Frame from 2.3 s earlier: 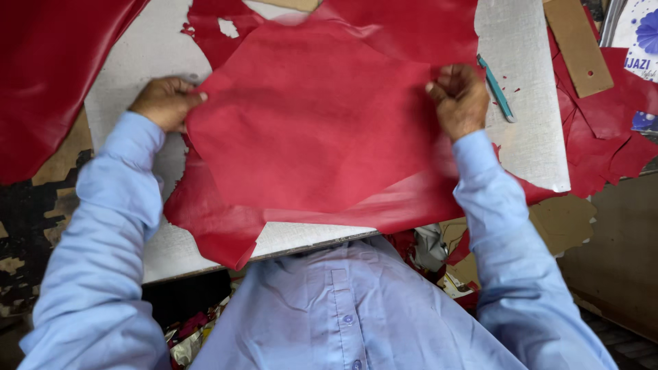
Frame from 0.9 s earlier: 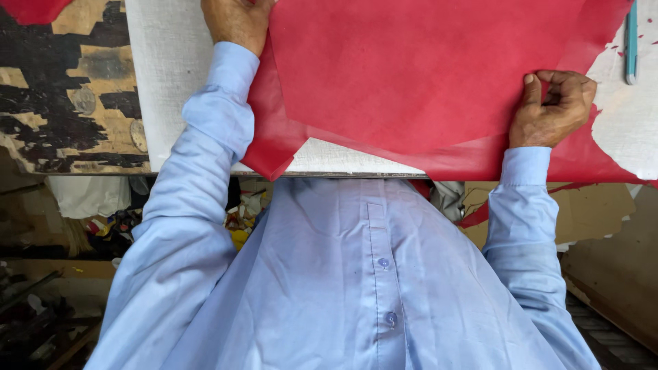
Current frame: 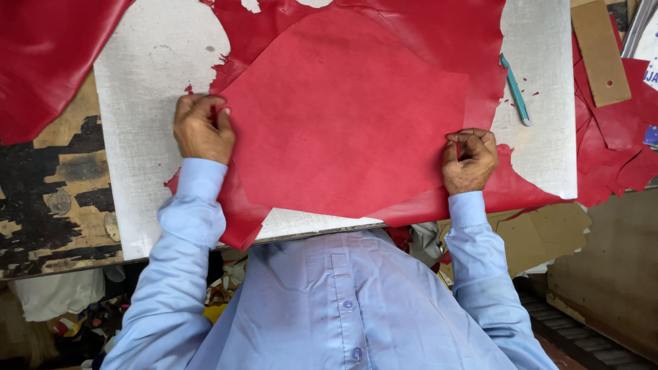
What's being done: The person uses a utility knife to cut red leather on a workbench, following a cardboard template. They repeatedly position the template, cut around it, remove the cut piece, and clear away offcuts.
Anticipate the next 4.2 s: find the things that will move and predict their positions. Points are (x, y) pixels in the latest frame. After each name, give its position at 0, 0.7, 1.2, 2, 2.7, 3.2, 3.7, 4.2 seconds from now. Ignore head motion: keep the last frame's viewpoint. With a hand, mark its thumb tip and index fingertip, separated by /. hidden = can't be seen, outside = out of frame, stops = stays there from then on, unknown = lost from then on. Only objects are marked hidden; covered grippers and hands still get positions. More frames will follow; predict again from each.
curved matte red leather pattern piece: (342, 115) (294, 117) (292, 113) (293, 115) (292, 106) (303, 110) (324, 108) (336, 106)
glossy red leather hide with ragged edges: (442, 41) (442, 41) (442, 41) (382, 52) (412, 63) stops
left hand: (232, 112)/(224, 102) (301, 158)/(276, 101) (294, 152)/(271, 100) (270, 135)/(272, 113) (299, 144)/(274, 98) (288, 174)/(284, 91) (326, 152)/(280, 91) (323, 148)/(277, 90)
right hand: (450, 145)/(451, 137) (330, 196)/(323, 192) (355, 151)/(353, 94) (392, 74)/outside (380, 50)/(385, 49) (322, 179)/(332, 147) (392, 144)/(394, 121) (443, 120)/(451, 116)

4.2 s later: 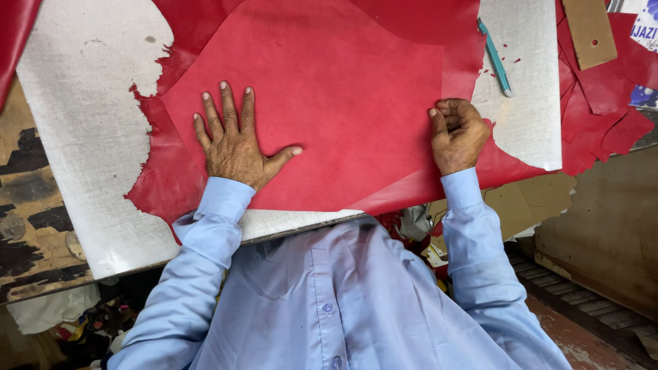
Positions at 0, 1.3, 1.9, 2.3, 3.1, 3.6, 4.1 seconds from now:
curved matte red leather pattern piece: (314, 103) hidden hidden (335, 146) (310, 99) (295, 86) (299, 81)
glossy red leather hide with ragged edges: (422, 21) (422, 21) (422, 21) (422, 21) (422, 21) outside (378, 15)

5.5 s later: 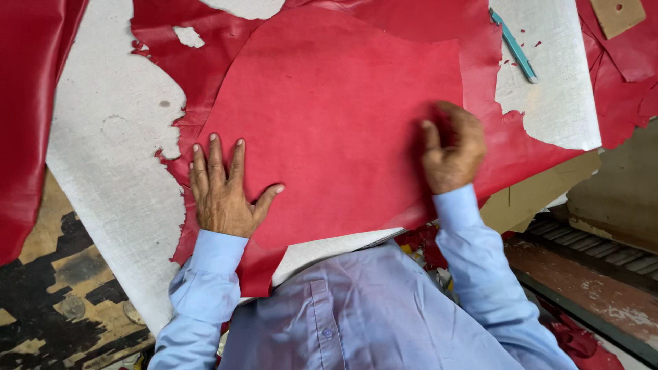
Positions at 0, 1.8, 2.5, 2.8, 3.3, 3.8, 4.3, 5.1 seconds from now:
curved matte red leather pattern piece: (331, 128) (350, 155) (328, 139) (307, 160) stops
glossy red leather hide with ragged edges: (422, 21) (422, 21) (422, 21) (391, 11) (394, 16) (367, 29) stops
left hand: (281, 187)/(240, 140) (286, 165)/(244, 136) (299, 145)/(254, 97) (320, 120)/(270, 57) (321, 122)/(275, 54) (319, 123)/(275, 60) (321, 117)/(279, 59) (327, 121)/(282, 62)
right hand: (420, 123)/(433, 108) (478, 135)/(486, 145) (355, 98)/(348, 67) (277, 35)/(267, 3) (270, 3)/outside outside outside outside

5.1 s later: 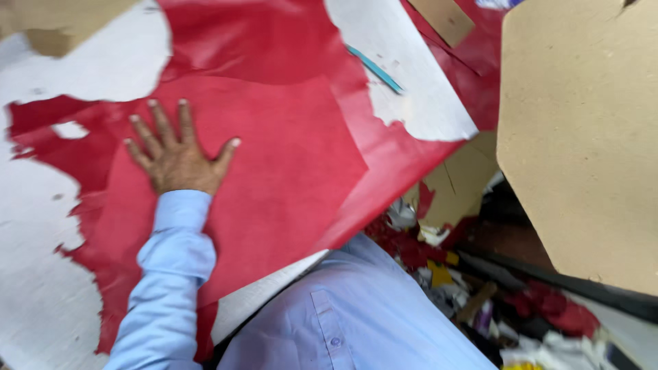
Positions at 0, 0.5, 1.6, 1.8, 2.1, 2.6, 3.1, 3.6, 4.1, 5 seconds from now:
glossy red leather hide with ragged edges: (262, 51) (262, 51) (262, 51) (262, 51) (262, 51) (143, 66) outside outside outside (27, 170)
large tan cardboard template: (588, 144) (527, 172) hidden hidden hidden hidden hidden hidden hidden hidden
teal utility knife: (374, 69) (374, 69) (362, 41) (346, 77) (102, 153) (18, 167) outside (52, 259) (66, 245) (78, 234)
left hand: (239, 142)/(180, 99) (230, 141)/(167, 100) (190, 181)/(137, 156) (139, 243)/(103, 231) (137, 249)/(101, 234) (157, 249)/(104, 221) (120, 255)/(86, 247) (114, 261)/(81, 261) (109, 263)/(75, 264) (55, 254)/(49, 255)
right hand: (581, 174)/(578, 167) (591, 223)/(589, 209) (379, 57)/(367, 48) (345, 34)/(332, 26) (107, 169)/(81, 152) (41, 185)/(38, 173) (20, 205)/outside (67, 246)/(48, 258) (80, 232)/(64, 246) (97, 214)/(77, 229)

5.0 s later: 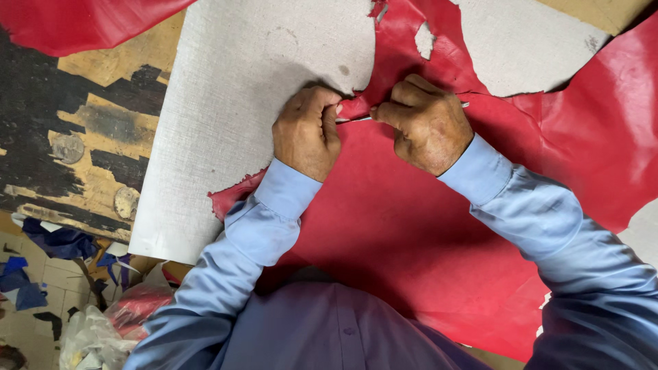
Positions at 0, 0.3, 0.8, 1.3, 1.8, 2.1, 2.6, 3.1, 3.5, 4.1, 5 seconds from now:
glossy red leather hide with ragged edges: (576, 149) (580, 148) (613, 142) (641, 141) (657, 146) outside outside outside outside outside outside
teal utility knife: (372, 117) (384, 113) (417, 106) (456, 97) (481, 91) (509, 82) (547, 91) (519, 81) (531, 84) (630, 91) (594, 108)
left hand: (334, 103)/(334, 101) (329, 100)/(329, 101) (329, 99)/(329, 95) (333, 101)/(333, 96) (333, 98)/(333, 97) (351, 97)/(355, 60) (482, 36)/(470, 28) (487, 31)/(471, 23) (488, 28)/(471, 20) outside (604, 82)/(612, 76)
right hand: (402, 119)/(378, 112) (415, 117)/(392, 110) (447, 108)/(424, 103) (479, 100)/(464, 95) (510, 100)/(496, 91) (533, 95)/(517, 85) (560, 94)/(559, 79) (533, 87)/(523, 74) (552, 97)/(541, 85) (632, 108)/(637, 91) (603, 118)/(606, 107)

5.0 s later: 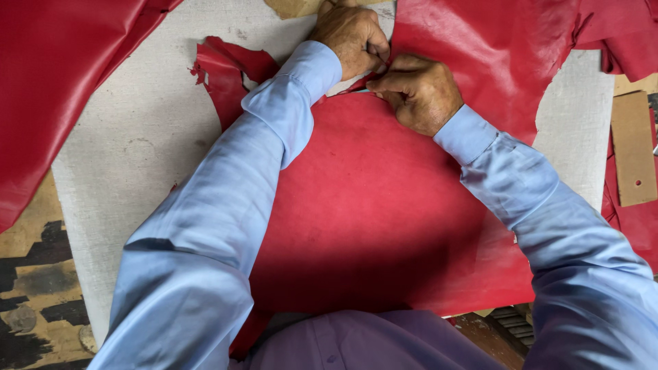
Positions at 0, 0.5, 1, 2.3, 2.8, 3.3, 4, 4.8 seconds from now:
glossy red leather hide with ragged edges: (483, 92) (479, 93) (485, 96) hidden (476, 65) (467, 77) (464, 89) (469, 100)
teal utility knife: (368, 90) (366, 91) (391, 96) (428, 114) (435, 110) (459, 128) (487, 139) (511, 144)
left hand: (381, 66)/(381, 60) (379, 68)/(379, 61) (372, 59)/(367, 53) unknown
right hand: (384, 92)/(371, 86) (382, 91)/(370, 86) (411, 105)/(395, 100) (435, 118)/(425, 110) (438, 119)/(420, 106) (461, 134)/(448, 124) (493, 141)/(475, 135) (530, 150)/(508, 138)

